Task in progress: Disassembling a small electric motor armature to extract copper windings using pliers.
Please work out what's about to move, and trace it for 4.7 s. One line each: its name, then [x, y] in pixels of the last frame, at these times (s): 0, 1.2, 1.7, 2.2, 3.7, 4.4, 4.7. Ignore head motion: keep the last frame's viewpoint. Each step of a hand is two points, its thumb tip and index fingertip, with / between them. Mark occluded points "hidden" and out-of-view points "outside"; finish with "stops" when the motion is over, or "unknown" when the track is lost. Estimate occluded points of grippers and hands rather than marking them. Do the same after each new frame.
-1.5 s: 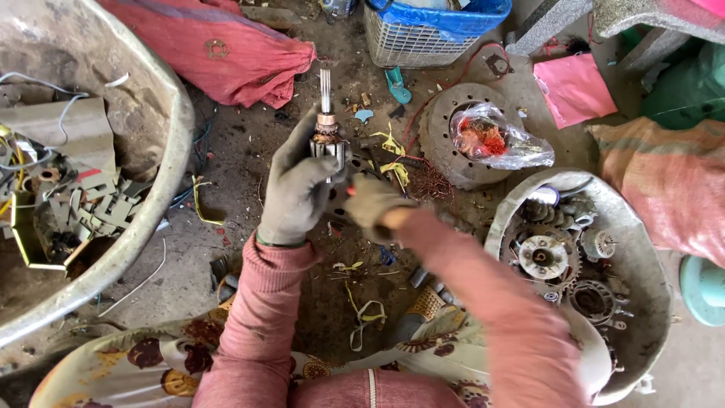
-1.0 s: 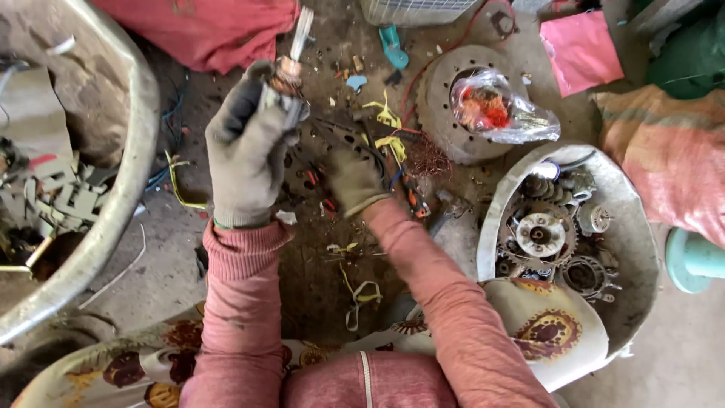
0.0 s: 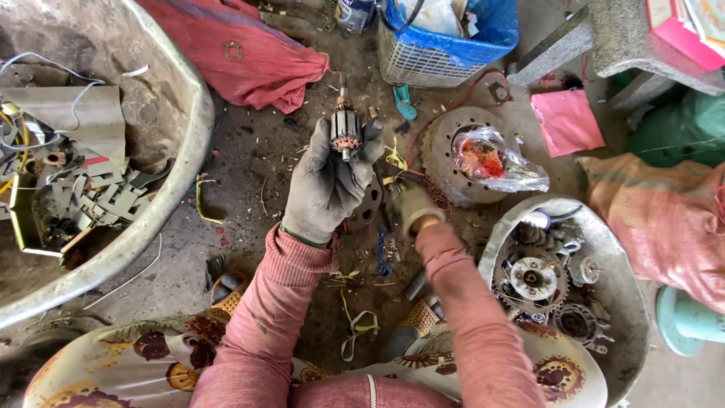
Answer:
copper-wound motor armature: [346, 125] [370, 159] [374, 165] [378, 163] [358, 168] [378, 175] [380, 179]
large metal scissors: [391, 198] [457, 240] [451, 245] [449, 245] [453, 243] [462, 248] [456, 228]
left hand: [314, 125]/[351, 116] [341, 146]/[370, 134] [343, 147]/[377, 132] [351, 160]/[358, 127] [347, 137]/[396, 160] [356, 142]/[390, 167] [361, 146]/[388, 173]
right hand: [395, 196]/[399, 200] [485, 285]/[435, 253] [463, 288]/[426, 252] [464, 275]/[426, 251] [482, 285]/[429, 254] [454, 282]/[438, 250] [448, 250]/[462, 224]

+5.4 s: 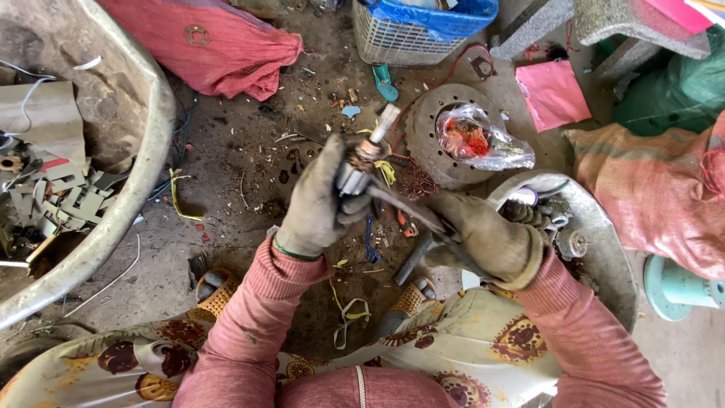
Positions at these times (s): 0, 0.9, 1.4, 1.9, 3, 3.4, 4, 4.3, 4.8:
copper-wound motor armature: [359, 164] [350, 156] [357, 161] [353, 154] [351, 166] [359, 171] [340, 161] [339, 162] [334, 170]
large metal scissors: [436, 224] [431, 214] [448, 227] [440, 234] [435, 235] [428, 234] [438, 237] stops
left hand: [328, 141]/[374, 160] [326, 153]/[342, 121] [325, 145]/[366, 129] [343, 175]/[356, 122] [372, 182]/[360, 137] [383, 196]/[374, 144] [314, 168]/[373, 154] [316, 166]/[373, 158] [304, 158]/[372, 176]
right hand: [426, 263]/[419, 218] [413, 241]/[435, 192] [430, 268]/[426, 215] [435, 264]/[420, 229] [416, 266]/[418, 230] [420, 264]/[417, 232] [434, 277]/[414, 243] [432, 275]/[423, 247] [431, 279]/[418, 249]

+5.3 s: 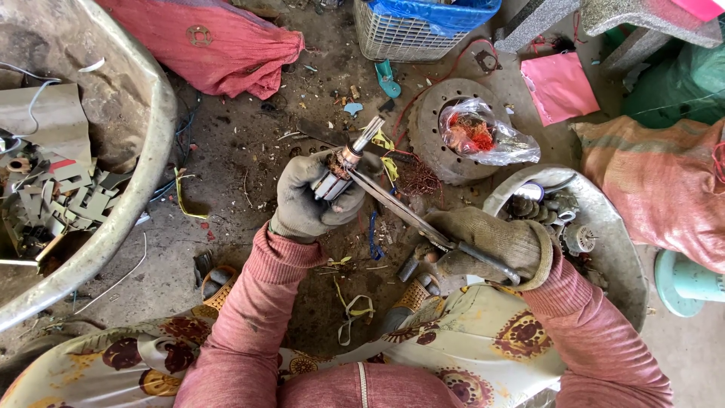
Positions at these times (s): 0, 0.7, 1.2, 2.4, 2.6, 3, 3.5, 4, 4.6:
copper-wound motor armature: [339, 169] [343, 143] [338, 153] [333, 149] [336, 149] [336, 141] [338, 163] [340, 156] [342, 153]
large metal scissors: [437, 237] [424, 220] [418, 233] [426, 227] [427, 227] [418, 230] [423, 228] [431, 229] [439, 230]
left hand: [314, 165]/[375, 167] [323, 129]/[350, 138] [307, 129]/[347, 129] [301, 127]/[343, 122] [310, 134]/[332, 116] [314, 139]/[317, 111] [314, 134]/[353, 141] [312, 133]/[350, 132] [313, 137]/[343, 122]
right hand: [433, 273]/[419, 243] [412, 246]/[400, 224] [411, 259]/[394, 231] [420, 257]/[406, 226] [423, 256]/[406, 225] [400, 246]/[416, 213] [409, 251]/[412, 227] [424, 265]/[419, 228] [422, 255]/[418, 226]

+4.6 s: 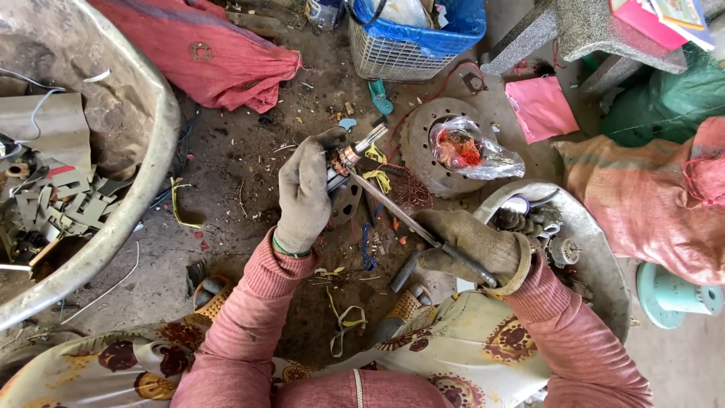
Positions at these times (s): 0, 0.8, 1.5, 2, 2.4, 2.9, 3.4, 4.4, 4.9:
copper-wound motor armature: [340, 164] [342, 170] [335, 148] [329, 151] [331, 153] [332, 148] [279, 143] [265, 135] [292, 164]
large metal scissors: [432, 239] [422, 238] [443, 226] [415, 214] [418, 201] [408, 211] [357, 173] [359, 182] [361, 191]
red and black handled pliers: [325, 215] [325, 215] [325, 215] [325, 215] [325, 215] [325, 215] [325, 215] [354, 167] [355, 235]
left hand: [314, 149]/[341, 136] [318, 167]/[328, 146] [304, 132]/[338, 122] [297, 135]/[337, 126] [300, 153]/[316, 122] [303, 148]/[316, 120] [269, 132]/[273, 122] [222, 134]/[238, 93] [258, 154]/[282, 132]
right hand: [416, 263]/[412, 235] [413, 264]/[416, 256] [421, 243]/[427, 239] [401, 239]/[418, 213] [425, 211]/[432, 183] [422, 207]/[433, 190] [376, 193]/[378, 172] [355, 151]/[344, 154] [359, 290]/[351, 276]

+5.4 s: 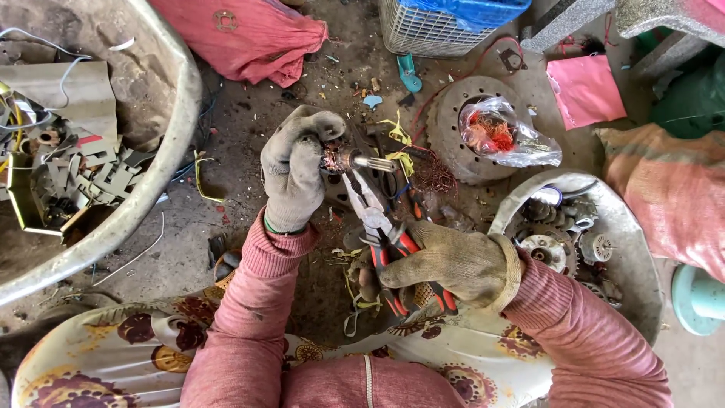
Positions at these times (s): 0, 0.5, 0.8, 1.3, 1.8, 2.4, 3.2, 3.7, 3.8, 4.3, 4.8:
copper-wound motor armature: [335, 159] [336, 158] [337, 158] [331, 155] [335, 156] [356, 164] [357, 143] [363, 169] [353, 168] [334, 162] [343, 176]
red and black handled pliers: [379, 224] [379, 223] [379, 222] [380, 222] [373, 221] [399, 227] [385, 224] [383, 247] [373, 249] [402, 224] [418, 195]
left hand: [311, 139]/[335, 125] [315, 140]/[337, 124] [318, 139]/[338, 123] [350, 151]/[346, 128] [322, 123]/[331, 116] [316, 136]/[360, 142] [377, 147]/[376, 133] [332, 163]/[371, 152] [321, 162]/[363, 151] [331, 141]/[347, 127] [314, 159]/[347, 140]
right hand: [387, 278]/[357, 250] [390, 275]/[375, 258] [385, 274]/[371, 268] [376, 266]/[374, 256] [356, 263]/[356, 243] [389, 272]/[394, 263] [373, 261]/[374, 261] [376, 291]/[365, 283] [360, 297]/[365, 301] [405, 262]/[410, 230] [453, 201]/[453, 156]

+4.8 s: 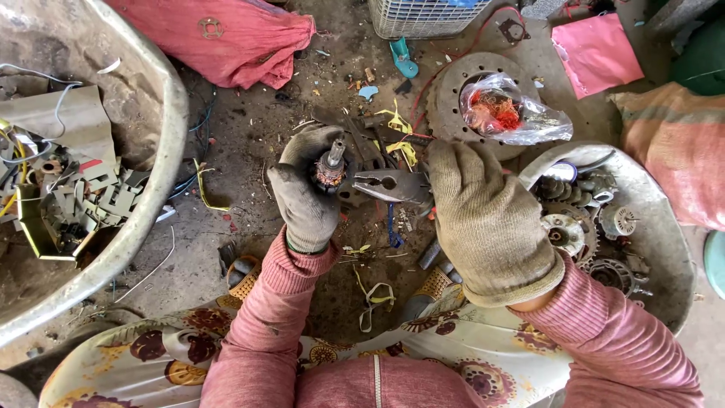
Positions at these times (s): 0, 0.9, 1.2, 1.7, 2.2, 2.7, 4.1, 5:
copper-wound motor armature: [330, 172] [319, 160] [319, 161] [317, 166] [319, 124] [318, 119] [340, 150] [331, 160]
large metal scissors: [366, 150] [366, 150] [366, 150] [366, 150] [366, 150] [356, 169] [448, 236] [434, 234]
red and black handled pliers: [406, 187] [395, 186] [434, 166] [410, 179] [358, 197] [310, 213] hidden hidden
left hand: [294, 159]/[333, 133] [279, 152]/[330, 125] [248, 127]/[348, 129] [253, 125]/[344, 135] [332, 144]/[310, 97] [348, 155]/[319, 78] [367, 169]/[353, 111] [356, 167]/[352, 117]
right hand: [448, 188]/[443, 141] [420, 195]/[425, 162] [421, 208]/[414, 202] [408, 225]/[407, 203] [323, 179]/[332, 165] [376, 192]/[391, 151] [485, 268]/[422, 220] [479, 266]/[430, 249]

